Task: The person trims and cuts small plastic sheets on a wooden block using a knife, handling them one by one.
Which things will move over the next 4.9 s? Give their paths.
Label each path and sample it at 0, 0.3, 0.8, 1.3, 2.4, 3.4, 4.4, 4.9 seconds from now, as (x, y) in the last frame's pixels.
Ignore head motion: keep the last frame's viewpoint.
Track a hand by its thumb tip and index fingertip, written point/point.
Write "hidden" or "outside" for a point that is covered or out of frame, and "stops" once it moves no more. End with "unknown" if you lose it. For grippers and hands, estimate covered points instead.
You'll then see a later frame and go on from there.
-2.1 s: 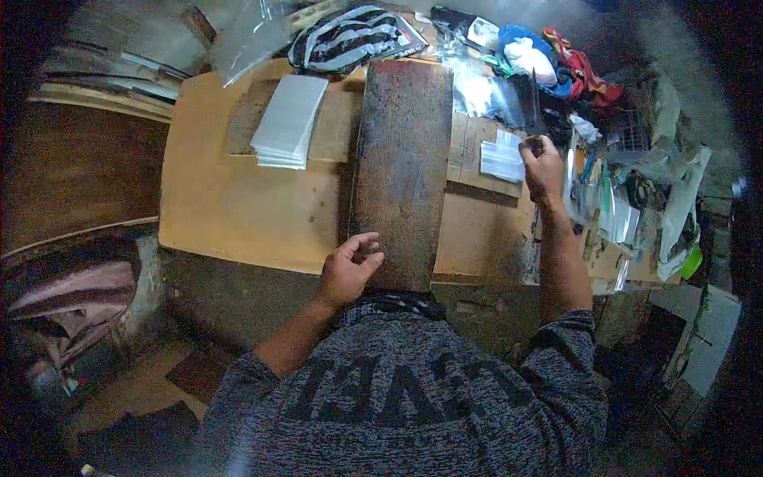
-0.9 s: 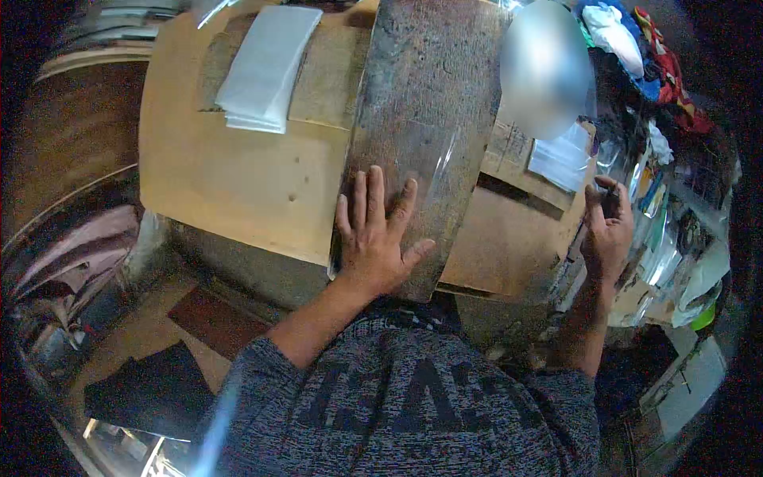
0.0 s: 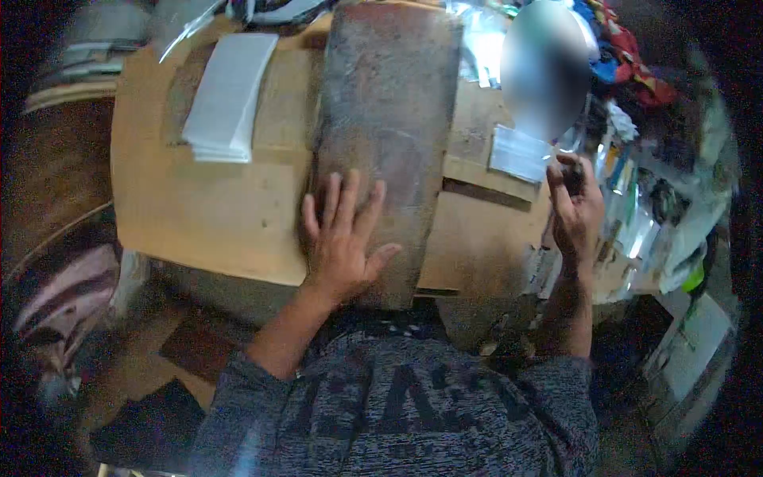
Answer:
long dark knife: (572, 161) (550, 82) (495, 35) (503, 25) (557, 179) (517, 250) (509, 254) (509, 253)
small clear plastic sheet: hidden hidden hidden (480, 52) (507, 187) (472, 255) (466, 254) (479, 241)
left hand: (403, 250)/(380, 186) (376, 270)/(352, 215) (363, 298)/(327, 244) (361, 312)/(322, 255) (387, 308)/(368, 256) (443, 305)/(449, 272) (446, 261)/(453, 251) (454, 270)/(470, 260)
right hand: (556, 166)/(560, 159) (545, 99)/(557, 90) (498, 75)/(515, 75) (491, 58)/(513, 66) (523, 203)/(518, 195) (489, 269)/(486, 265) (485, 271)/(479, 266) (485, 269)/(477, 265)

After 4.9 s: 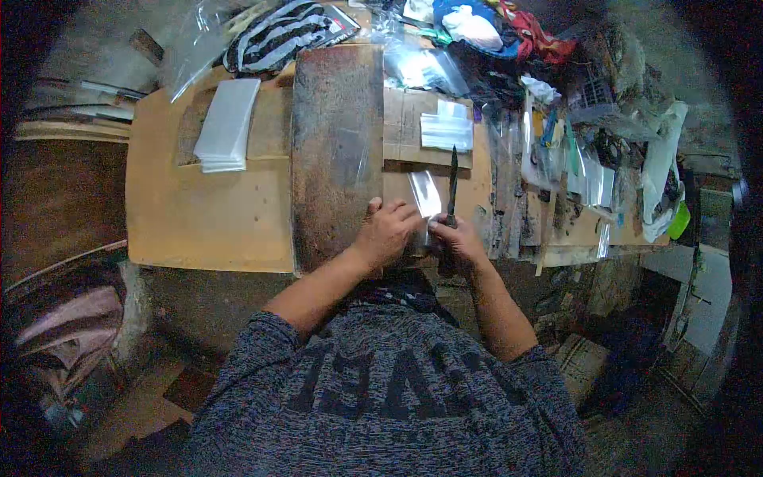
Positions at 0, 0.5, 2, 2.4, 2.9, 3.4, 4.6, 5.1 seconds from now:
long dark knife: (452, 205) (450, 204) (413, 198) (404, 194) (395, 198) (405, 197) (422, 200) (393, 200)
small clear plastic sheet: (423, 200) (421, 199) (349, 247) (329, 243) (335, 254) (342, 254) (336, 260) (348, 259)
left hand: (408, 229)/(420, 219) (414, 233)/(419, 224) (326, 248)/(327, 233) (300, 250)/(297, 228) (304, 260)/(311, 249) (318, 255)/(325, 259) (303, 268)/(303, 252) (336, 273)/(338, 274)
right hand: (433, 222)/(429, 224) (429, 217)/(426, 218) (373, 246)/(381, 236) (363, 236)/(370, 226) (360, 246)/(366, 227) (364, 245)/(371, 225) (374, 250)/(387, 217) (367, 259)/(371, 225)

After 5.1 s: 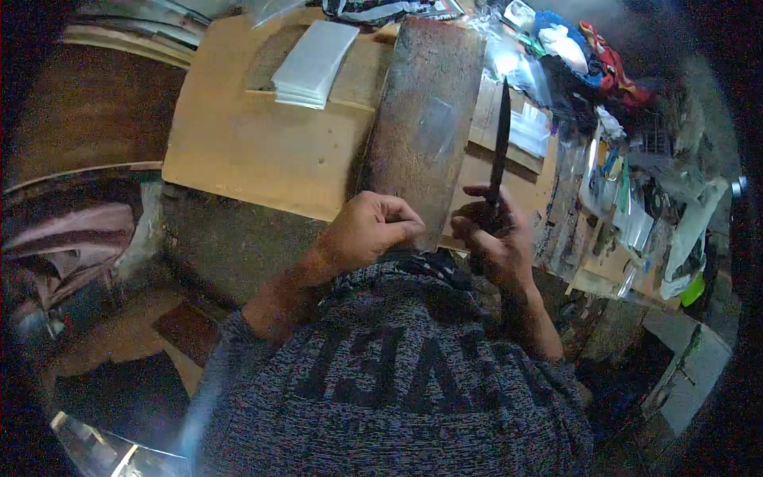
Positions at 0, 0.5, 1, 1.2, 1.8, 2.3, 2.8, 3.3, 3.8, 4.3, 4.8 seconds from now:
long dark knife: (496, 173) (473, 245) (478, 243) (469, 236) (520, 185) (499, 186) (499, 176) (473, 236) (460, 229) (519, 171) (471, 144)
small clear plastic sheet: (435, 218) (400, 200) (397, 204) (407, 215) (410, 237) (432, 225) (438, 215) (399, 189) (421, 210) (414, 218) (428, 145)
left hand: (419, 229)/(416, 232) (387, 191)/(390, 203) (386, 198)/(389, 206) (406, 224)/(407, 230) (410, 255)/(409, 257) (417, 220)/(423, 219) (428, 230)/(428, 233) (381, 182)/(387, 193) (406, 215)/(409, 222) (402, 245)/(404, 248) (405, 211)/(406, 196)
right hand: (457, 222)/(466, 191) (488, 274)/(490, 252) (496, 267)/(499, 243) (486, 262)/(490, 237) (517, 217)/(523, 203) (449, 230)/(463, 211) (461, 215)/(467, 200) (486, 266)/(490, 246) (477, 259)/(480, 238) (520, 198)/(522, 182) (440, 158)/(447, 149)

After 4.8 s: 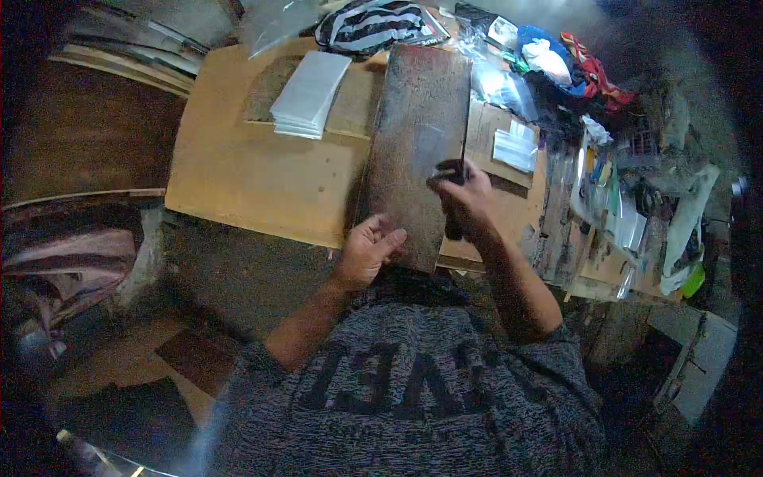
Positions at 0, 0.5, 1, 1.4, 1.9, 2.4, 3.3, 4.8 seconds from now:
long dark knife: (461, 167) (514, 177) (491, 184) (512, 194) (444, 225) (440, 223) (499, 205) (509, 206)
small clear plastic sheet: (421, 171) (429, 155) stops
small clear plastic sheet: hidden hidden (470, 216) (477, 227) (442, 249) (444, 248) (439, 246) (435, 235)
left hand: (403, 234)/(402, 220) (390, 234)/(385, 216) (404, 234)/(403, 221) (416, 232)/(418, 222) (444, 237)/(441, 247) (442, 242)/(444, 243) (414, 232)/(420, 235) (405, 254)/(403, 239)
right hand: (433, 183)/(439, 173) (494, 196)/(506, 187) (473, 212)/(494, 199) (488, 218)/(497, 211) (455, 255)/(464, 237) (450, 254)/(459, 234) (462, 244)/(470, 230) (467, 244)/(476, 220)

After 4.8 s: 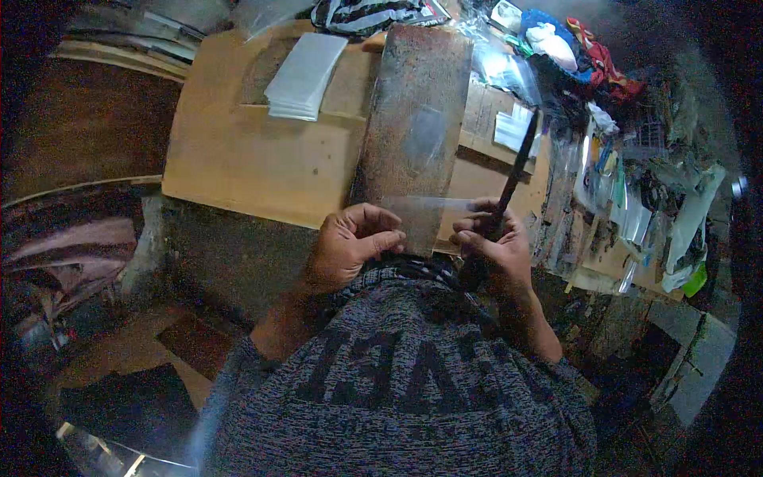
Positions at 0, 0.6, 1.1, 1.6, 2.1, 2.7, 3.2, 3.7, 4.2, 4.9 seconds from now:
long dark knife: (508, 191) (483, 190) (475, 194) (473, 245) (454, 249) (425, 247) (449, 208) (481, 191) (486, 182) (448, 231)
small clear plastic sheet: (429, 219) (434, 232) (429, 238) (397, 210) (402, 219) (400, 248) (422, 239) (423, 228) (412, 212) (411, 218)
left hand: (397, 238)/(396, 223) (420, 236)/(420, 241) (420, 233)/(421, 244) (383, 204)/(388, 218) (398, 232)/(401, 232) (409, 271)/(411, 266) (416, 239)/(418, 236) (397, 225)/(401, 226) (393, 219)/(398, 227) (396, 236)/(399, 238)
right hand: (462, 230)/(473, 205) (455, 241)/(456, 215) (452, 238)/(450, 216) (489, 270)/(491, 250) (472, 277)/(471, 255) (453, 273)/(451, 249) (434, 260)/(435, 232) (434, 231)/(445, 203) (465, 222)/(469, 202) (464, 263)/(463, 240)

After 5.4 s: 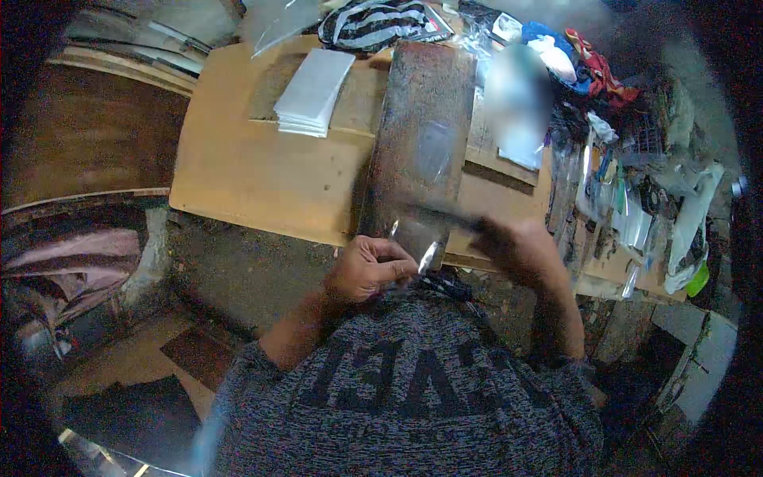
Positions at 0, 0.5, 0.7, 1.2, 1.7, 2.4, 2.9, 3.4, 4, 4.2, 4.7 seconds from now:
long dark knife: (463, 221) (463, 177) (464, 129) (547, 97) (521, 70) (552, 76) (525, 198) (515, 220) (505, 232) (504, 232) (501, 226)
small clear plastic sheet: (414, 244) (422, 197) (425, 157) stops
small clear plastic sheet: hidden hidden hidden hidden (502, 82) (523, 90) (494, 218) (453, 257) (444, 260) stops
left hand: (412, 266)/(412, 269) (416, 232)/(418, 222) (389, 228)/(381, 204) (376, 228)/(369, 208) (371, 239)/(366, 221) (361, 234)/(358, 218) (419, 227)/(432, 216) (424, 244)/(427, 252) (413, 252)/(417, 239) (413, 253)/(415, 241) (424, 271)/(431, 268)
right hand: (483, 245)/(483, 219) (435, 204)/(438, 180) (441, 156)/(449, 142) (535, 111)/(540, 109) (511, 89)/(530, 96) (534, 86)/(541, 90) (492, 229)/(493, 226) (481, 253)/(482, 251) (475, 263)/(474, 256) (474, 265)/(473, 257) (491, 242)/(470, 240)

